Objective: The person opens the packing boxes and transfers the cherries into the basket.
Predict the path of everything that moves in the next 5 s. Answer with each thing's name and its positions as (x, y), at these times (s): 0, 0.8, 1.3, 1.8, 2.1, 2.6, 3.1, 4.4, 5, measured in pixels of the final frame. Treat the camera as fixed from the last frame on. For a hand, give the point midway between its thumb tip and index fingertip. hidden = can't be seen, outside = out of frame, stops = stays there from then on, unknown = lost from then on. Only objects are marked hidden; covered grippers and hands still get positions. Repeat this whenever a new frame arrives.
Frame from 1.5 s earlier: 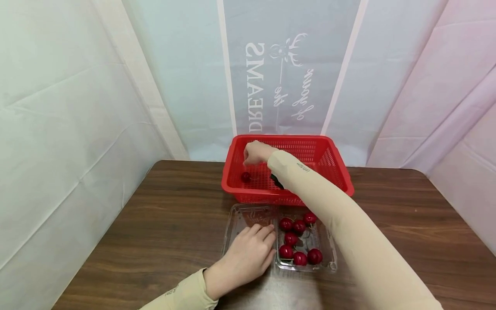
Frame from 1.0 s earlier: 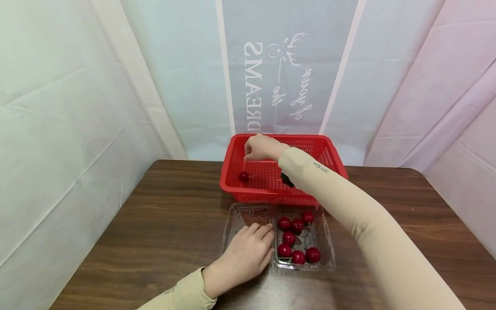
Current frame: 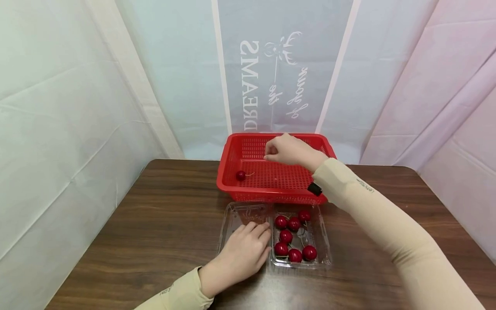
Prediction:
right hand: (270, 161) (284, 175) (288, 188) (290, 201) (291, 207) (295, 217) (299, 224) (297, 231) (296, 230)

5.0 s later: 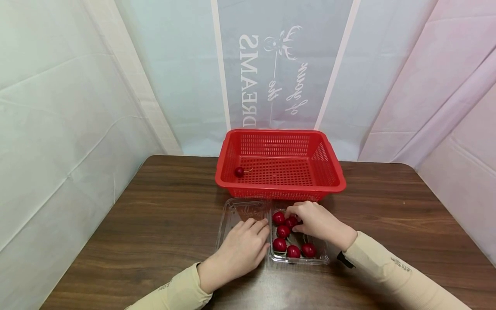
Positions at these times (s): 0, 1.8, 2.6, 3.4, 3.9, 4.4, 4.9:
dark red cherry: (293, 220) (295, 209) (294, 196) (291, 180) (288, 173) (284, 168) (279, 163)
right hand: (295, 227) (299, 214) (297, 200) (294, 184) (289, 178) (287, 172) (281, 167)

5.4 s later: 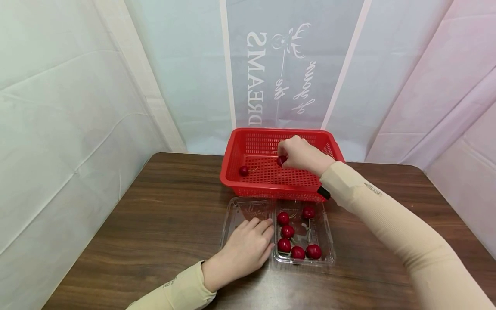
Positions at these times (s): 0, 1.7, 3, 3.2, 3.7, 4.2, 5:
dark red cherry: (282, 161) (271, 155) (260, 165) (259, 166) (256, 168) (254, 170) (253, 170)
right hand: (285, 163) (274, 157) (263, 166) (262, 166) (259, 168) (257, 169) (256, 171)

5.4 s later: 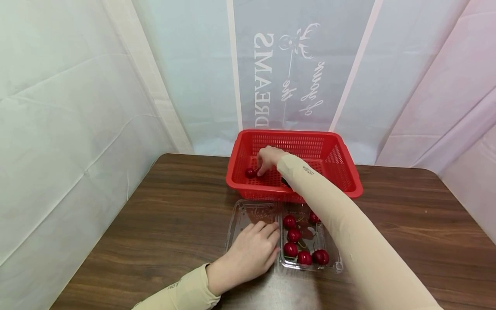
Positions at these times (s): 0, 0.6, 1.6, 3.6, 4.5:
right hand: (262, 172) (266, 163) (273, 163) (303, 182) (312, 198)

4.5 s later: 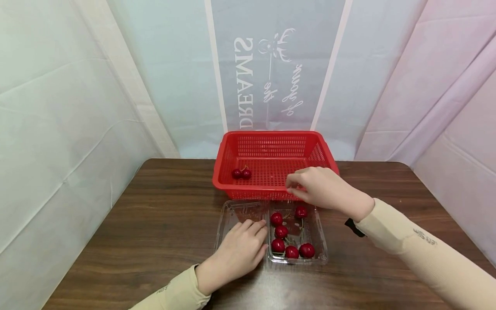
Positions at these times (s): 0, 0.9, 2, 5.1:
dark red cherry: (307, 250) (307, 250) (307, 250) (299, 242)
right hand: (294, 194) (301, 213) (309, 241) (304, 246)

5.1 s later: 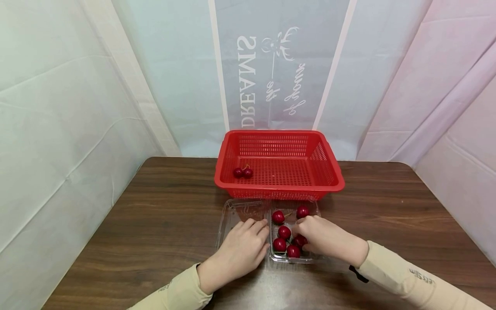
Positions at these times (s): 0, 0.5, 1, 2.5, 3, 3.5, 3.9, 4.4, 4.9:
dark red cherry: (301, 241) (300, 238) (302, 232) (304, 205) (303, 199) (301, 191) (298, 187) (291, 180) (287, 173)
right hand: (306, 246) (306, 244) (307, 239) (308, 212) (307, 204) (304, 195) (301, 192) (295, 184) (290, 177)

